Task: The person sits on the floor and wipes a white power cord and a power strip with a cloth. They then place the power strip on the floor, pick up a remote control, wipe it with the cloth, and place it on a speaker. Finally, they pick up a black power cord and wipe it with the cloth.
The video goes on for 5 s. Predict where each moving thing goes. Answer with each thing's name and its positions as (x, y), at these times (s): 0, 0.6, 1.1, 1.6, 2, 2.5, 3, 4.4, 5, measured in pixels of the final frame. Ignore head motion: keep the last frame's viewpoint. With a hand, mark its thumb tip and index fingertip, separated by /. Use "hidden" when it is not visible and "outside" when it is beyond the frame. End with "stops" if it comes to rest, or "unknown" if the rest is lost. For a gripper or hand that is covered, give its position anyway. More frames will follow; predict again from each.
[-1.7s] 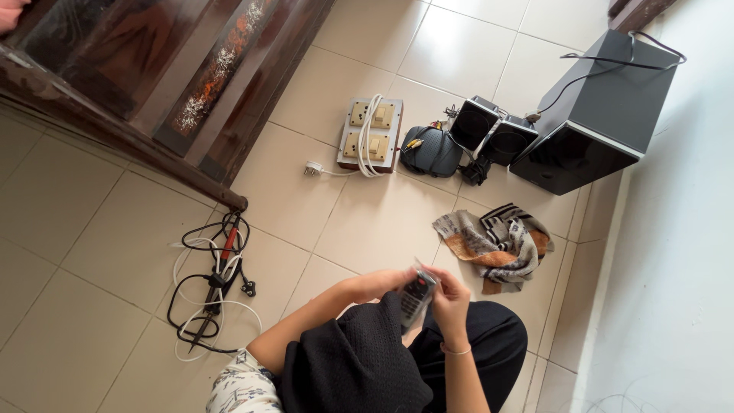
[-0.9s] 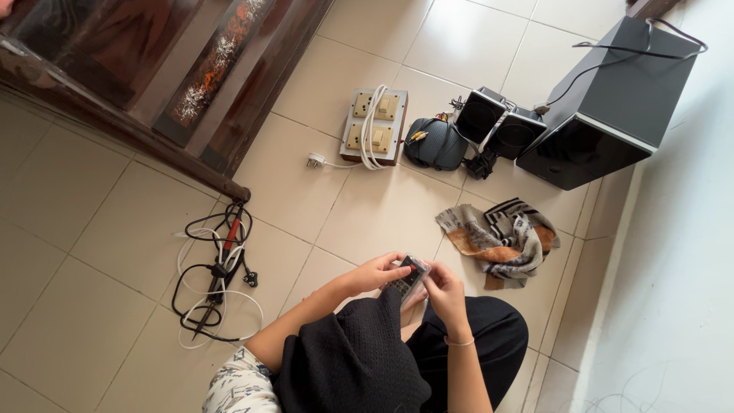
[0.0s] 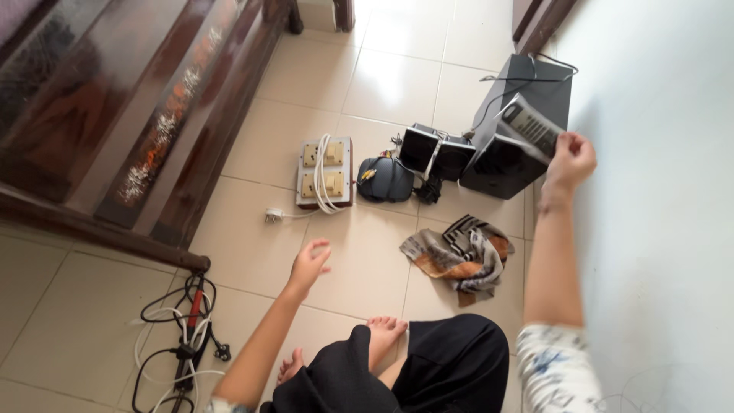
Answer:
red-handled soldering iron with black cord: (195, 310) (195, 310) (195, 310) (166, 309) (174, 306) (370, 277) (395, 264) (398, 230) (374, 257)
black soldering iron with black cord: (183, 373) (183, 373) (183, 373) (183, 373) (183, 373) (183, 373) (183, 373) (312, 247) (308, 249)
thin white cable: (164, 350) (164, 350) (164, 350) (164, 350) (94, 339) (214, 293) (214, 293) (297, 248) (297, 262)
left hand: (329, 252)/(328, 243) (309, 267)/(315, 266) (279, 265)/(284, 267) (212, 296)/(176, 288) (205, 280)/(199, 283) (371, 281)/(373, 271) (333, 307)/(326, 280) (326, 254)/(320, 249) (367, 256)/(374, 261)
right hand: (559, 138)/(559, 139) (534, 141)/(543, 131) (489, 189)/(512, 168) (408, 252)/(417, 237) (413, 251)/(418, 243) (368, 269)/(368, 263) (402, 249)/(397, 255) (396, 235)/(400, 223) (373, 266)/(372, 249)

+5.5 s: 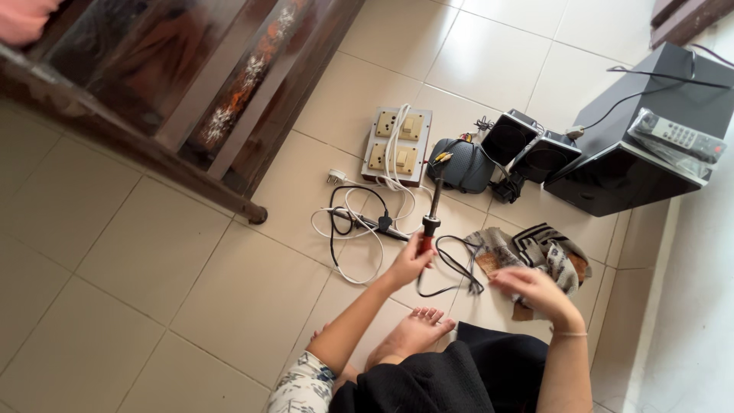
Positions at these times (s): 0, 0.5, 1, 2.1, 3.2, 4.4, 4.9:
red-handled soldering iron with black cord: (428, 235) (416, 241) (413, 239) (431, 268) (440, 273) (435, 259) (432, 257)
grey and orange patterned cloth: (539, 262) (538, 274) (547, 267) (473, 251) (479, 245) (480, 256) (477, 257)
left hand: (431, 252)/(433, 239) (425, 247)/(417, 247) (425, 244)/(420, 245) (440, 273)/(433, 276) (451, 286)/(443, 284) (441, 267)/(435, 261) (436, 265)/(428, 262)
right hand: (496, 282)/(490, 271) (497, 260)/(501, 258) (501, 231)/(507, 242) (497, 249)/(491, 245) (476, 255)/(472, 255) (510, 235)/(509, 223) (504, 232)/(502, 222)

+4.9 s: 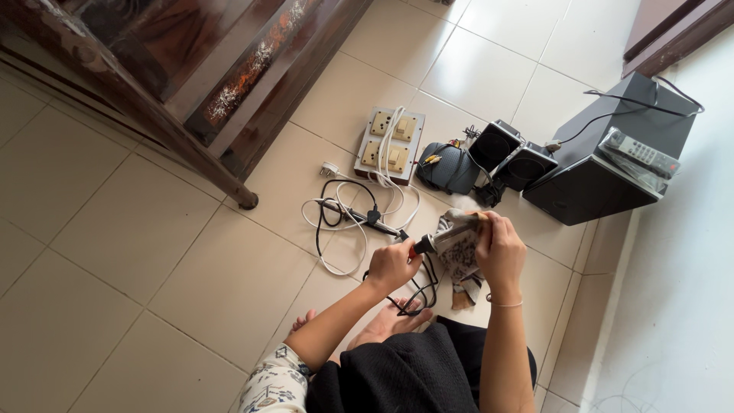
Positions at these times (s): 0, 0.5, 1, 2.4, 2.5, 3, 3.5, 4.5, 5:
red-handled soldering iron with black cord: (417, 248) (409, 240) (412, 241) (417, 233) (414, 238) (427, 242) (428, 234) (444, 228) (442, 227)
grey and orange patterned cloth: (461, 245) (460, 249) (472, 232) (471, 237) (472, 241) (476, 247) (475, 250) (478, 238) (483, 242)
left hand: (421, 255)/(414, 252) (413, 245)/(404, 243) (425, 247)/(410, 241) (423, 239)/(419, 232) (422, 241)/(419, 232) (419, 235)/(420, 219) (425, 238)/(424, 218) (434, 240)/(424, 218) (431, 239)/(434, 236)
right hand: (488, 223)/(486, 213) (482, 220)/(482, 213) (507, 220)/(500, 211) (441, 238)/(448, 237) (433, 240)/(439, 235) (450, 241)/(447, 236) (441, 239)/(442, 243) (455, 226)/(459, 231) (459, 222)/(457, 224)

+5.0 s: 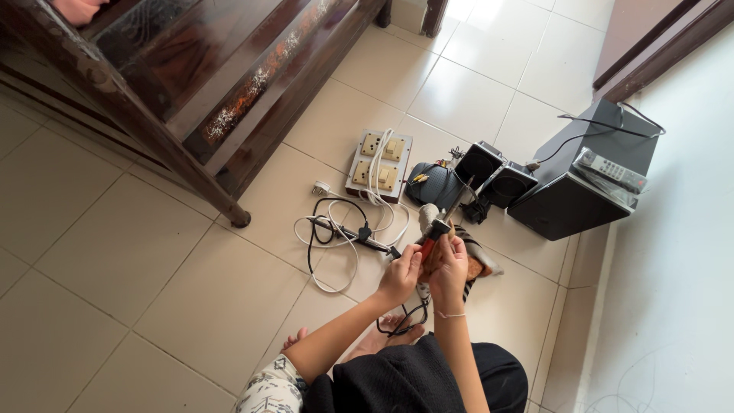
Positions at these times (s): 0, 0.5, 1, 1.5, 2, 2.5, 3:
red-handled soldering iron with black cord: (430, 242) (440, 235) (449, 239) (442, 248) (433, 243) (414, 235) (405, 227)
grey and orange patterned cloth: (469, 256) (470, 258) (461, 245) (477, 263) (471, 261) (470, 257) (451, 264)
left hand: (420, 253)/(423, 251) (428, 239)/(432, 246) (430, 216)/(427, 217) (449, 216)/(446, 214) (430, 218)/(434, 218) (404, 222)/(377, 205) (421, 238)/(402, 228)
right hand: (446, 237)/(445, 239) (459, 228)/(456, 229) (451, 233)/(457, 239) (455, 234)/(452, 234) (442, 238)/(432, 243) (432, 241)/(432, 251) (479, 229)/(471, 245)

